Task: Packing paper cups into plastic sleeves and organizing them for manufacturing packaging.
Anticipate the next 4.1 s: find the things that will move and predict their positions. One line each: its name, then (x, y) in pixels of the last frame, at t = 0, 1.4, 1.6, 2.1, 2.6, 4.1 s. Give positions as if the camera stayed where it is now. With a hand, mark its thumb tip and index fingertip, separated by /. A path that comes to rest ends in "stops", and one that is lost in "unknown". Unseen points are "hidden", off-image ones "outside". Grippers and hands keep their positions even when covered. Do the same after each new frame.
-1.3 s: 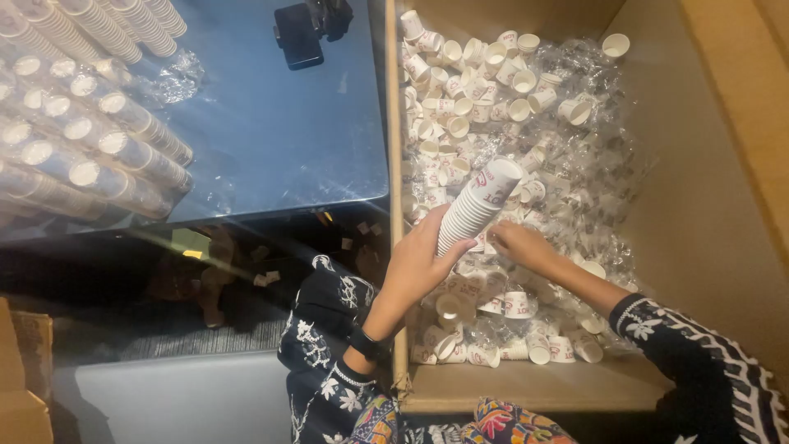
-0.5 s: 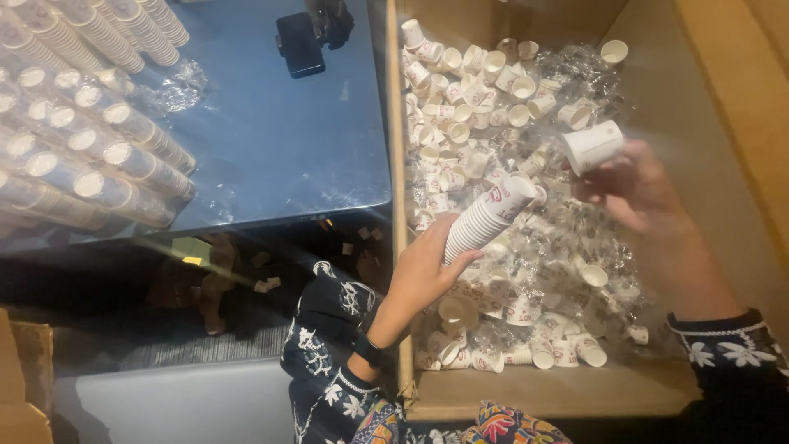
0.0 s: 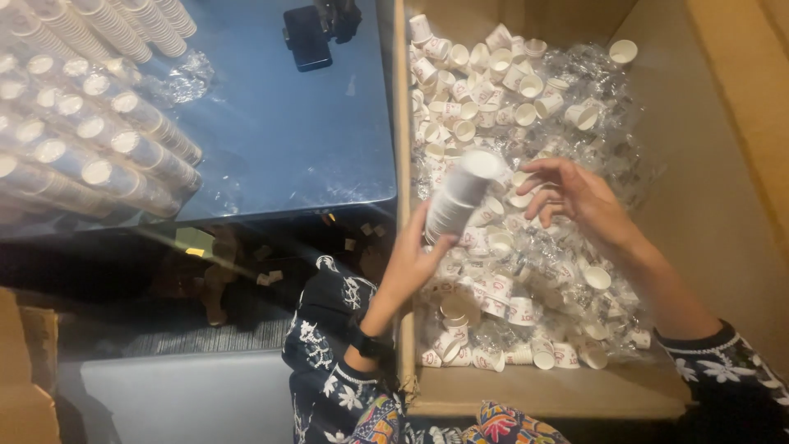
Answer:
tall stack of white paper cups: (459, 200) (280, 172) (280, 172) (280, 172) (280, 172) (309, 264)
clear plastic sleeve: hidden (459, 237) (454, 253) (406, 303) (323, 318) (311, 248)
left hand: (457, 236)/(440, 195) (289, 309)/(266, 286) (305, 306)/(268, 265) (344, 279)/(351, 276) (322, 275)/(325, 269) (261, 223)/(261, 215)
right hand: (562, 172)/(523, 178) (453, 231)/(457, 233) (460, 236)/(461, 248) (361, 302)/(336, 267) (348, 276)/(348, 274) (300, 213)/(297, 208)

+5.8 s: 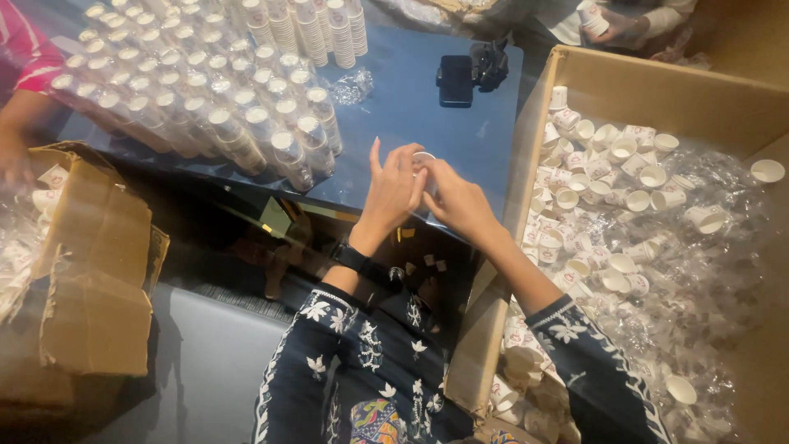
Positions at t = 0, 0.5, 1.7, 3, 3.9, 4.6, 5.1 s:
tall stack of white paper cups: (422, 179) (409, 171) (342, 143) stops
clear plastic sleeve: (422, 179) (409, 171) (342, 143) stops
white paper cup: hidden hidden hidden hidden (582, 203) (510, 285) hidden
left hand: (423, 170)/(416, 147) (388, 213)/(373, 203) (375, 212)/(345, 195) (506, 295)/(495, 248) (519, 301)/(500, 272) (503, 307)/(499, 267) (509, 304)/(494, 267)
right hand: (422, 193)/(419, 163) (445, 159)/(437, 160) (544, 225)/(539, 226) (515, 259)/(510, 259) (566, 212)/(580, 190) (541, 282)/(543, 282) (546, 250)/(548, 230)

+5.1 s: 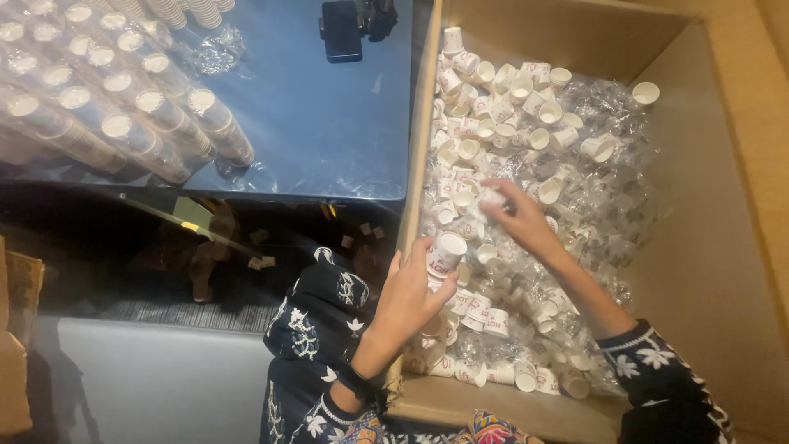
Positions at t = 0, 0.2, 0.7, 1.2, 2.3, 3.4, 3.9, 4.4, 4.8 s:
short stack of white paper cups: (445, 255) (440, 257) (449, 255) (448, 258) (443, 258) (449, 257) (445, 262) (446, 272) (445, 269)
white paper cup: (491, 201) (464, 230) (452, 247) (453, 250) hidden hidden hidden hidden hidden
white paper cup: hidden hidden hidden hidden hidden hidden hidden (475, 213) (448, 257)
right hand: (482, 207)/(480, 184) (496, 213)/(500, 184) (475, 221)/(456, 202) (464, 263)/(463, 252) (432, 263)/(429, 246) (444, 230)/(441, 234) (441, 254)/(440, 248) (473, 230)/(469, 191) (476, 257)/(425, 230)

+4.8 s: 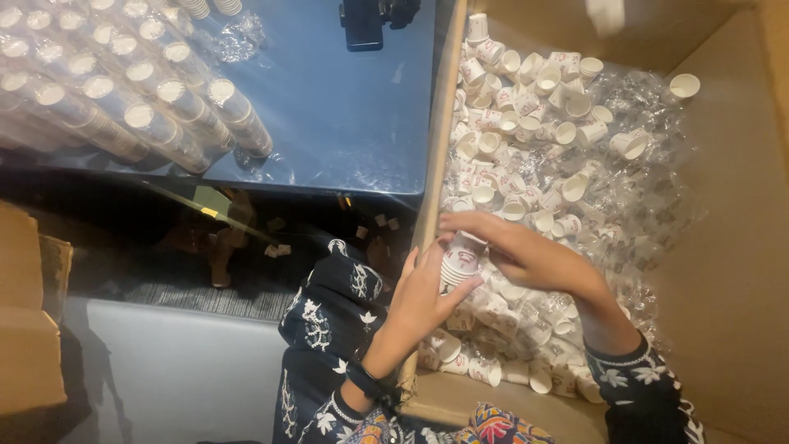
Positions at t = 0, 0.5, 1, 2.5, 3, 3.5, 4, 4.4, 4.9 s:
white paper cup: hidden hidden hidden hidden hidden (513, 233) (502, 205) (478, 236) hidden
left hand: (477, 283)/(449, 236) (472, 282)/(452, 236) (478, 280)/(460, 235) (478, 281)/(459, 224) (474, 280)/(457, 229) (477, 284)/(461, 232) (476, 284)/(460, 234) (472, 282)/(454, 231) (472, 285)/(453, 239)
right hand: (493, 253)/(442, 222) (479, 271)/(476, 266) (465, 260)/(459, 240) (496, 253)/(460, 213) (441, 222)/(434, 209) (514, 250)/(506, 220) (514, 192)/(492, 191) (485, 216)/(468, 226) (473, 232)/(461, 213)

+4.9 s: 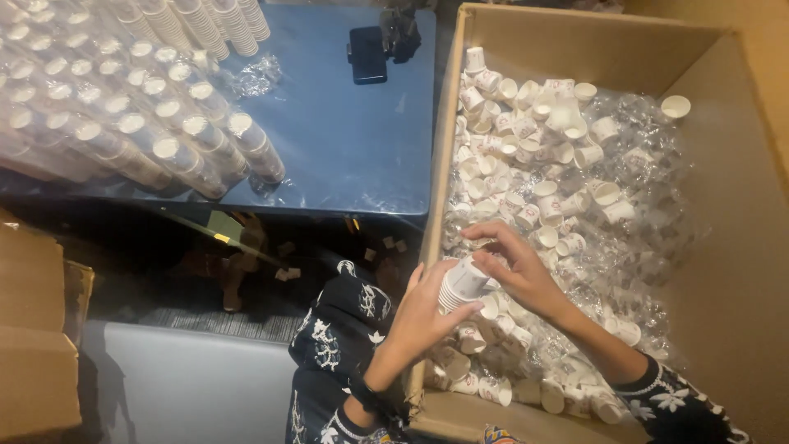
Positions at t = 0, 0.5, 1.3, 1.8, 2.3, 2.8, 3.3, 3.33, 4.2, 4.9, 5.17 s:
short stack of white paper cups: (461, 286) (349, 178) (470, 284) (477, 291) (464, 291) (467, 295) (468, 286) (468, 286) (468, 300) (464, 292) (468, 298)
white paper cup: hidden hidden hidden hidden (511, 238) (473, 276) (473, 272) (473, 272) hidden hidden hidden
white paper cup: hidden hidden hidden hidden hidden hidden hidden hidden (499, 224) (468, 278) (477, 285)
left hand: (479, 308)/(460, 262) (373, 181)/(338, 164) (494, 312)/(471, 253) (490, 319)/(475, 269) (484, 319)/(464, 269) (493, 318)/(465, 265) (487, 311)/(468, 271) (487, 310)/(469, 269) (484, 325)/(467, 279) (480, 317)/(451, 263) (481, 320)/(464, 269)
right hand: (477, 255)/(466, 237) (458, 274)/(455, 272) (444, 275)/(443, 254) (447, 273)/(442, 245) (501, 219)/(499, 229) (458, 260)/(461, 262) (474, 213)/(467, 222) (471, 233)/(467, 236) (490, 236)/(483, 219) (482, 234)/(470, 253) (477, 264)/(474, 260)

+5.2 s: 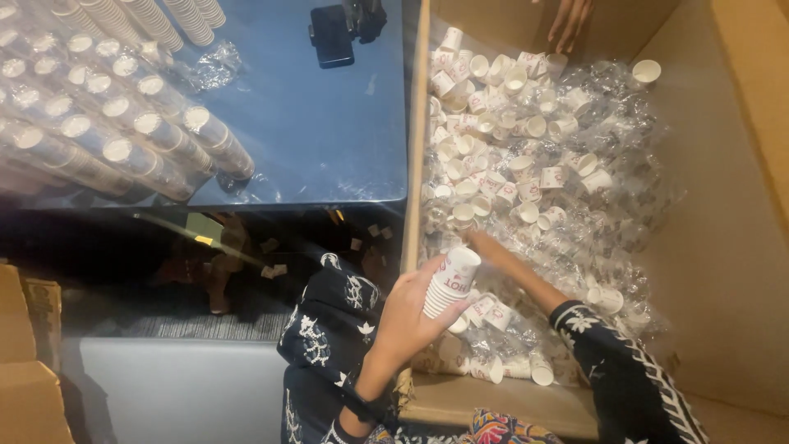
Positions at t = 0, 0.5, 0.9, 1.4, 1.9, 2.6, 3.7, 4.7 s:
short stack of white paper cups: (450, 284) (450, 280) (448, 278) (446, 280) (434, 273) (437, 280) (440, 277) (464, 256)
white paper cup: hidden hidden (456, 224) (489, 184) (432, 258) (438, 264) (441, 260) hidden
left hand: (464, 305)/(444, 255) (463, 304)/(443, 255) (462, 303)/(442, 253) (462, 303)/(439, 252) (455, 292)/(431, 247) (459, 303)/(434, 259) (462, 305)/(438, 261) (479, 285)/(457, 243)
right hand: (459, 247)/(456, 243) (449, 291)/(439, 270) (448, 226)/(451, 206) (487, 191)/(482, 164) (453, 236)/(425, 212) (458, 188)/(457, 179) (457, 221)/(453, 205) (447, 190)/(452, 177)

